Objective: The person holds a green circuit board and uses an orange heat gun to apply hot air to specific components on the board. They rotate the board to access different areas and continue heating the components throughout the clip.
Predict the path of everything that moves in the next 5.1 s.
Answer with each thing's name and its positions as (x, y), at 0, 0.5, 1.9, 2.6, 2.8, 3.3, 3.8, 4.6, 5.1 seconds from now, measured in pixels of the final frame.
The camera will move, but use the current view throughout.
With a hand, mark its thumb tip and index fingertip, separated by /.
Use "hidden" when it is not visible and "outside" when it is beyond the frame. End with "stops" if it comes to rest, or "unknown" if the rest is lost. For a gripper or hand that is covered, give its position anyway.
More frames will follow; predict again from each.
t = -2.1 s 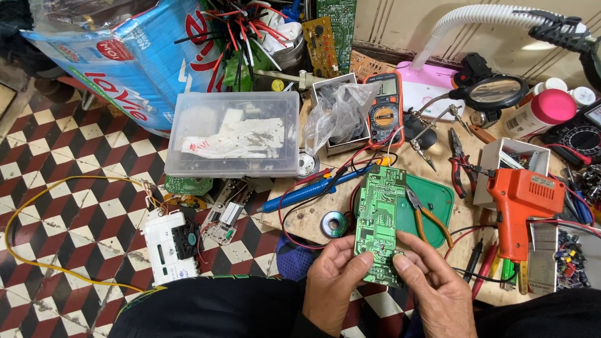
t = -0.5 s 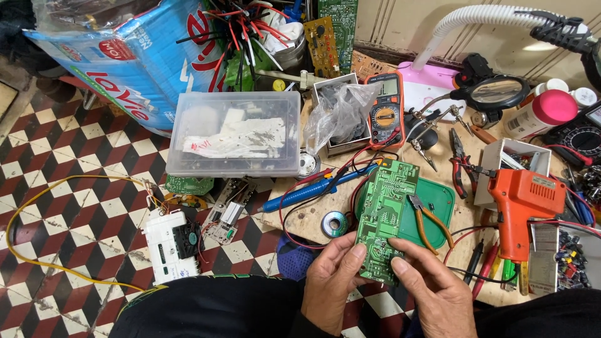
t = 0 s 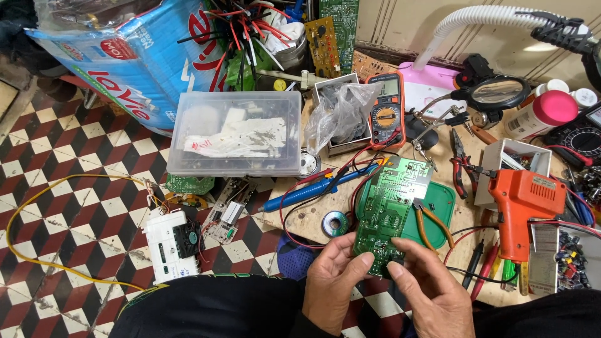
green circuit board: (389, 215) (386, 217) (386, 218) (392, 215) (392, 216) (393, 217) (395, 219) (405, 221) (410, 223)
left hand: (370, 257)/(365, 235) (371, 257)/(364, 239) (371, 256)/(363, 238) (370, 258)/(362, 232) (370, 258)/(362, 232) (364, 254)/(358, 229) (363, 252)/(360, 228) (359, 247)/(362, 229) (355, 244)/(361, 229)
right hand: (391, 268)/(395, 242) (390, 271)/(402, 249) (386, 272)/(398, 252) (393, 266)/(402, 251) (393, 266)/(403, 251) (392, 270)/(400, 253) (390, 270)/(398, 253) (388, 268)/(396, 255) (384, 269)/(393, 256)

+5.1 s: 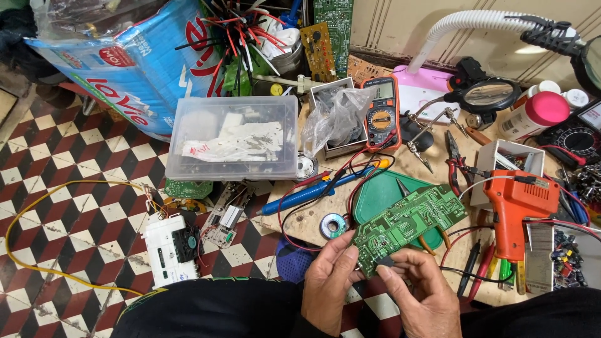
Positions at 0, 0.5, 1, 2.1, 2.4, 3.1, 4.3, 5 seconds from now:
green circuit board: (407, 225) (409, 227) (413, 229) (415, 235) stops
left hand: (353, 247)/(359, 232) (353, 247)/(357, 231) (351, 245)/(357, 234) (354, 249)/(359, 236) (356, 253)/(361, 238) (362, 257)/(364, 238) stops

